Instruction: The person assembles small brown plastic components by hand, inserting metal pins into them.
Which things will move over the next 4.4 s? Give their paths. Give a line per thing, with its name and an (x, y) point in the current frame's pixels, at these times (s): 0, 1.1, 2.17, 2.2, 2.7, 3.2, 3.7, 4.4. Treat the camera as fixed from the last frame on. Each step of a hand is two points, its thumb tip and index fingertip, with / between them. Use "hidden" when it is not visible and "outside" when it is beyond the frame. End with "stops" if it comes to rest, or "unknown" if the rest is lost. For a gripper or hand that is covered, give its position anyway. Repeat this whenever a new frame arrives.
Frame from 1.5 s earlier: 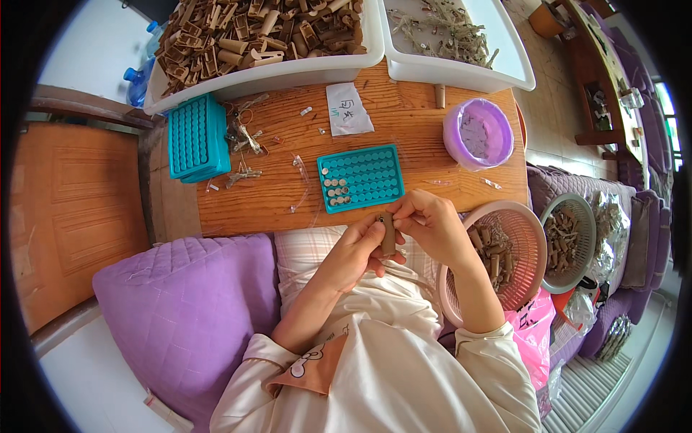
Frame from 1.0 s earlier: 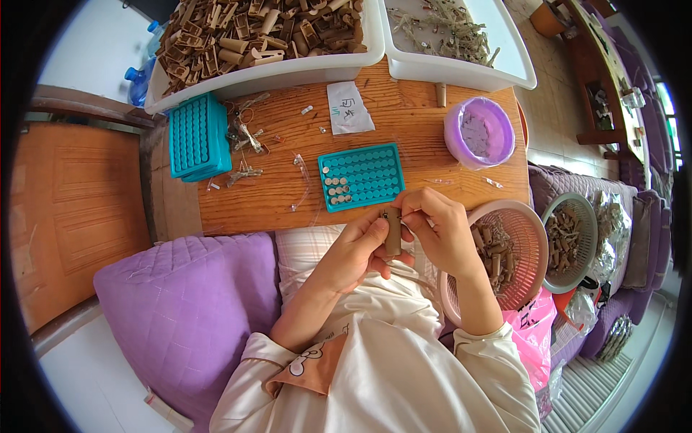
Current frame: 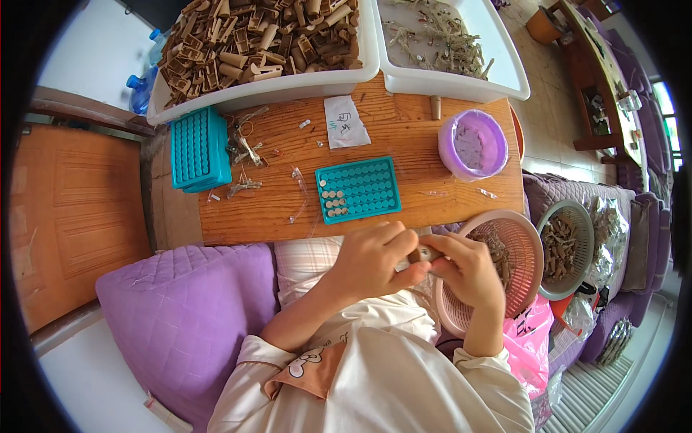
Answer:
brown plastic half shell: hidden hidden hidden hidden (344, 151) (342, 227) (335, 244) (355, 243)
small LED with metal pins: hidden hidden (465, 18) (465, 16) (426, 137) (381, 222) (377, 246) (366, 247)
left hand: (427, 264)/(402, 253) (359, 174)/(351, 161) (307, 66)/(327, 49) (312, 67)/(333, 49) (374, 146)/(373, 150) (389, 231)/(374, 208) (371, 254)/(362, 228) (357, 264)/(358, 217)
right hand: (431, 265)/(427, 239) (410, 33)/(410, 32) (470, 21)/(461, 21) (469, 17)/(459, 19) (437, 153)/(435, 132) (392, 225)/(400, 215) (384, 258)/(385, 238) (367, 260)/(381, 252)

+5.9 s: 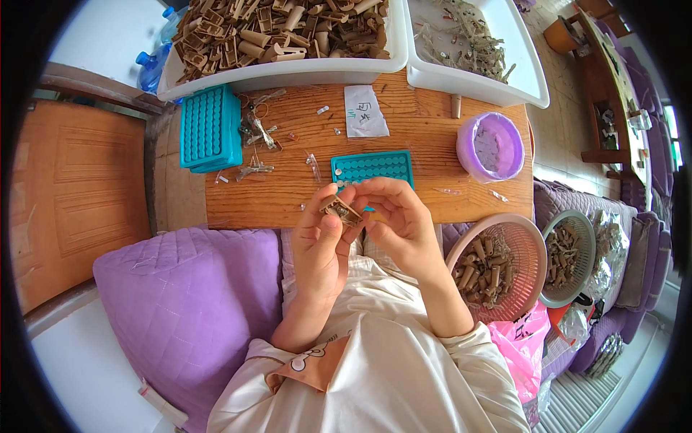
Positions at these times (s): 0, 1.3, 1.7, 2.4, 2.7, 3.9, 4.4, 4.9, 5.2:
brown plastic half shell: (342, 211) (325, 221) (324, 222) (333, 223) (327, 225) (358, 241) (340, 240) (343, 234) (344, 233)
small LED with metal pins: (342, 213) (324, 216) (323, 215) hidden hidden hidden hidden hidden hidden
left hand: (328, 216)/(327, 185) (319, 217)/(323, 195) (321, 214)/(329, 201) (332, 222)/(338, 204) (327, 219)/(336, 206) (361, 254)/(365, 231) (341, 244)/(352, 231) (343, 237)/(354, 226) (343, 236)/(353, 222)
right hand: (371, 223)/(364, 187) (339, 204)/(339, 198) (361, 193)/(362, 180) (338, 217)/(337, 212) (367, 209)/(364, 191) (364, 247)/(366, 230) (453, 106)/(462, 98) (456, 103)/(456, 103) (457, 106)/(456, 107)

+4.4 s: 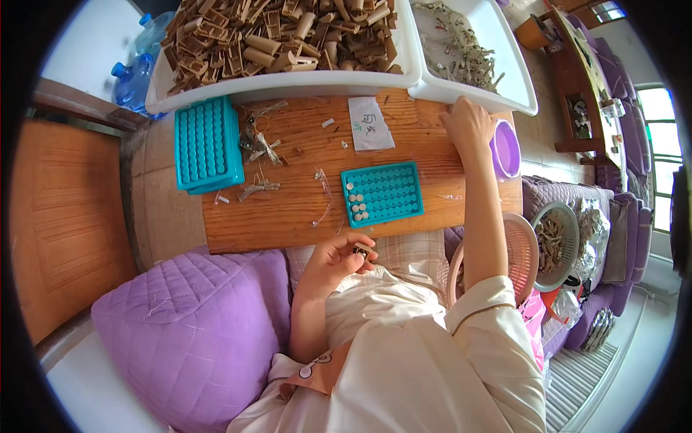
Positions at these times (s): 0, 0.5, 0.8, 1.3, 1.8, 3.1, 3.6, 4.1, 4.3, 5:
brown plastic half shell: (360, 253) (361, 247) (361, 247) (333, 230) (325, 233) (340, 239) (351, 244) (351, 244) (361, 241) (346, 254)
brown plastic cover shell: hidden hidden hidden (404, 147) (337, 231) (350, 240) (360, 244) (359, 246) (369, 243) (346, 252)
left hand: (362, 257)/(370, 243) (362, 250)/(369, 238) (362, 249)/(369, 234) (318, 228)/(324, 207) (325, 244)/(316, 217) (345, 252)/(338, 219) (359, 260)/(350, 226) (358, 261)/(351, 225) (366, 258)/(362, 224) (320, 265)/(357, 243)
right hand: (450, 115)/(458, 107) (451, 110)/(449, 110) (452, 113)/(449, 114) (408, 154)/(403, 142) (348, 245)/(345, 220) (355, 254)/(359, 234) (361, 258)/(366, 240) (363, 258)/(369, 240) (366, 256)/(374, 240) (343, 270)/(360, 256)

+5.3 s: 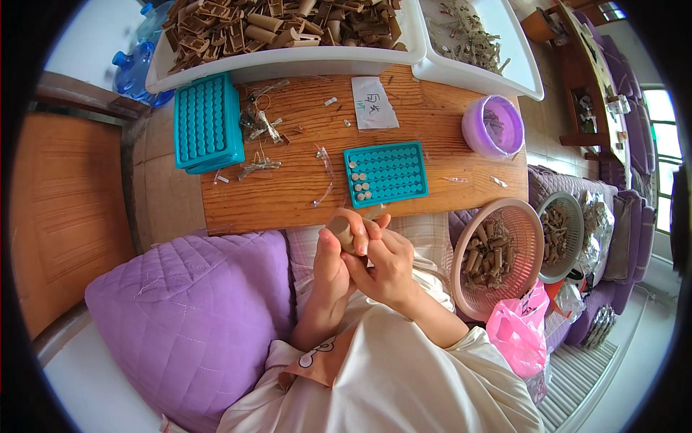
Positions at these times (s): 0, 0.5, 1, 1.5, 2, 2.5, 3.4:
brown plastic half shell: (344, 235) (375, 215) (392, 219) (398, 222) (396, 224) (389, 224) (420, 225)
brown plastic cover shell: (344, 232) (375, 213) (392, 218) (398, 221) (396, 223) (389, 222) (421, 224)
left hand: (314, 239)/(359, 234) (359, 219)/(385, 197) (374, 220)/(383, 199) (386, 221)/(394, 204) (386, 221)/(393, 207) (378, 219)/(386, 205) (400, 209)/(423, 202)
right hand: (342, 255)/(358, 249) (381, 235)/(383, 237) (487, 120)/(482, 106) (473, 128)/(469, 116) (493, 126)/(483, 112) (489, 130)/(485, 122) (471, 203)/(470, 196)

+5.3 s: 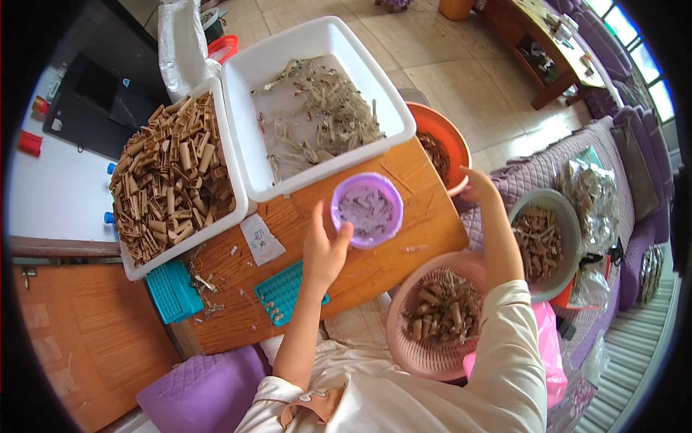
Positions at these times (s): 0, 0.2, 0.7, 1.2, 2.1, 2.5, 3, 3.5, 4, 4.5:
purple plastic bowl: (367, 210) (372, 218) (255, 263) (241, 262) (229, 265) stops
orange plastic basin: (437, 149) (442, 150) (465, 148) (470, 101) (286, 71) (280, 77) stops
left hand: (363, 224)/(340, 201) (345, 233)/(333, 207) (250, 287)/(232, 265) (234, 280)/(219, 266) (213, 144)/(192, 139) (213, 136)/(173, 109) (250, 111)/(265, 69) (292, 46)/(285, 63) (278, 50)/(280, 71) (297, 88)/(268, 91)
right hand: (477, 176)/(481, 182) (456, 173)/(449, 188) (472, 176)/(471, 183) (509, 135)/(510, 133) (414, 87)/(414, 76) (406, 71)/(426, 25) (287, 41)/(297, 38) (299, 47)/(317, 56) (322, 30)/(331, 38) (332, 52)/(364, 45)

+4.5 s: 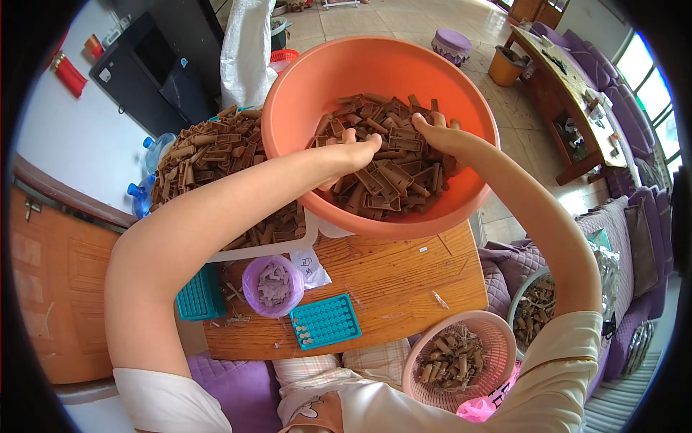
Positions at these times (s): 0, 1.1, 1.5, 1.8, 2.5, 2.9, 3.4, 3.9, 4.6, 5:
handful of brown plastic shells: hidden (396, 122) (405, 87) (415, 58) (509, 293) (403, 431) (371, 294) (380, 299) stops
left hand: (379, 140)/(344, 130) (406, 119)/(382, 113) (413, 78)/(392, 67) (419, 50)/(389, 35) (470, 141)/(423, 83) (406, 298)/(382, 261) (367, 262)/(353, 249) (357, 247)/(353, 232) (421, 316)/(421, 290) (422, 295)/(425, 271)
right hand: (414, 114)/(435, 112) (414, 117)/(400, 121) (427, 76)/(409, 79) (432, 40)/(414, 43) (497, 118)/(466, 104) (422, 290)/(426, 260) (376, 258)/(377, 239) (438, 242)/(434, 231) (440, 164)/(430, 173) (447, 172)/(440, 174)

